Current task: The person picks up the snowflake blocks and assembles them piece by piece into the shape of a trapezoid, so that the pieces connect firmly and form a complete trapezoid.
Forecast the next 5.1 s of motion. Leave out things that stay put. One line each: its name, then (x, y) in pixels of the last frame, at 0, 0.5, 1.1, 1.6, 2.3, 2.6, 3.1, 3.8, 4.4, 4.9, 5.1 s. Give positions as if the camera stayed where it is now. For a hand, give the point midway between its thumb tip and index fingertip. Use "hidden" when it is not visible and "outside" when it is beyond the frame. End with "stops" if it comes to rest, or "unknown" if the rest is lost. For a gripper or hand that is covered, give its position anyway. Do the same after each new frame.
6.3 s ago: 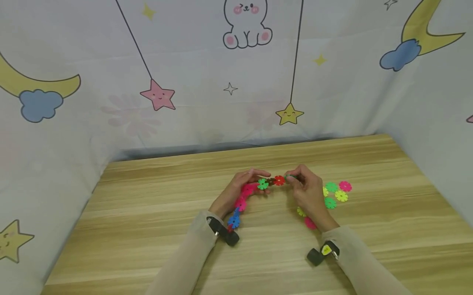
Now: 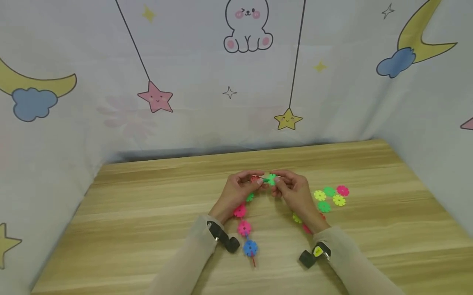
yellow snowflake block: (296, 218) (296, 218) (296, 218) (293, 205) (288, 182) (283, 177) (282, 179) stops
pink snowflake block: (307, 229) (307, 229) (307, 229) (301, 220) (295, 207) (295, 207) (295, 207) (295, 207) (295, 207) (298, 186) (294, 181)
right hand: (266, 176) (270, 174) (292, 203) (284, 200) (279, 181) (275, 177) (275, 179) (281, 178) (285, 202) (289, 184) (287, 177)

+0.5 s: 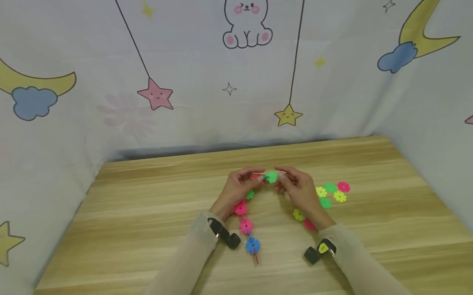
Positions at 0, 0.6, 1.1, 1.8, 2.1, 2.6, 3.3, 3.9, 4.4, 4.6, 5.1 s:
yellow snowflake block: (299, 215) (299, 215) (293, 201) (288, 178) (284, 174) stops
pink snowflake block: (309, 225) (309, 225) (301, 216) (295, 204) (295, 204) (295, 204) (295, 204) (295, 204) (298, 183) (295, 178) (290, 176)
right hand: (270, 171) (292, 200) (284, 197) (279, 178) (276, 174) (275, 176) (282, 175) (286, 198) (289, 180) (287, 174) (285, 171)

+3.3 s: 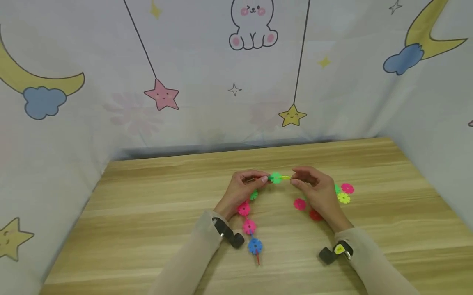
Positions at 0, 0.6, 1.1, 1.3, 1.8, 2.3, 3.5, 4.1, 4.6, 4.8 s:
multicolored snowflake block chain: (245, 209) (245, 209) (244, 208) (244, 208) (245, 208) (245, 208) (250, 219) stops
light green snowflake block: (276, 178) (276, 177) (276, 178) (276, 177) (276, 177) (275, 177) (258, 183) (254, 179) (256, 181) (257, 183)
yellow snowflake block: (285, 177) (285, 176) (285, 177) (285, 177) (285, 176) (283, 176) (262, 174) (256, 171) (259, 172) (260, 173)
pink snowflake block: (299, 204) (299, 204) (302, 183) (299, 178) (294, 176) (291, 176) (264, 168) stops
light green snowflake block: (305, 195) (305, 195) (305, 195) (305, 195) (305, 195) (305, 195) (305, 195) (305, 190) (283, 180) (275, 178)
left hand: (261, 176) (262, 176) (262, 176) (261, 176) (261, 176) (261, 176) (256, 166) stops
right hand: (286, 175) (289, 199) (293, 181) (291, 175) (289, 172) (285, 172) (294, 165) (298, 186) (275, 180) (270, 177)

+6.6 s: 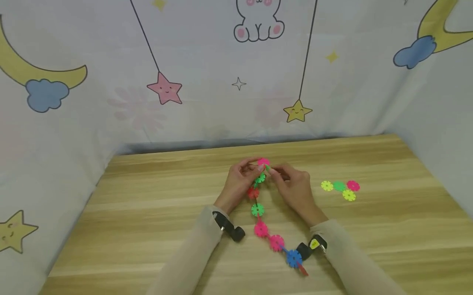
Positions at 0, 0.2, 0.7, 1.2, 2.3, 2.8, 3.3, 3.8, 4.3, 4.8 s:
multicolored snowflake block chain: (259, 214) (250, 205) (247, 201) (251, 203) (242, 205) (242, 205) (241, 205) stops
bright red snowflake block: (253, 193) (242, 187) (237, 185) (240, 188) (237, 191) (238, 190) hidden hidden hidden (237, 190)
light green snowflake block: (260, 178) (246, 171) (240, 169) (242, 172) (243, 175) stops
pink snowflake block: (263, 163) (248, 156) (236, 156) (236, 159) (249, 161) (248, 160) (249, 159) (249, 158) stops
light green snowflake block: (268, 169) (251, 162) (243, 160) (244, 162) (250, 170) (251, 167) (254, 168) (253, 167) (253, 166) (250, 164)
dark red snowflake block: (314, 212) (314, 212) (302, 208) (302, 201) (267, 178) (263, 177) (260, 175) (259, 174) (258, 172) (255, 171)
left hand: (256, 162) (240, 155) (230, 156) (230, 159) (238, 158) stops
right hand: (268, 170) (291, 168) (295, 203) (294, 199) (263, 177) (260, 177) (257, 179) (256, 177) (255, 175) (251, 172)

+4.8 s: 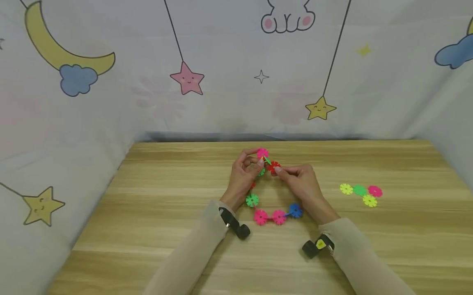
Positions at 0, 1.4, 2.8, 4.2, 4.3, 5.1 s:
multicolored snowflake block chain: (253, 201) (265, 202) (269, 205) (263, 209) (264, 209) (274, 209)
bright red snowflake block: (253, 185) (256, 187) (260, 190) (259, 191) (260, 192) (266, 194)
yellow snowflake block: (346, 188) (347, 188) (293, 177) (286, 171) stops
right hand: (268, 169) (337, 181) (284, 176) (281, 175) (280, 173) (364, 186)

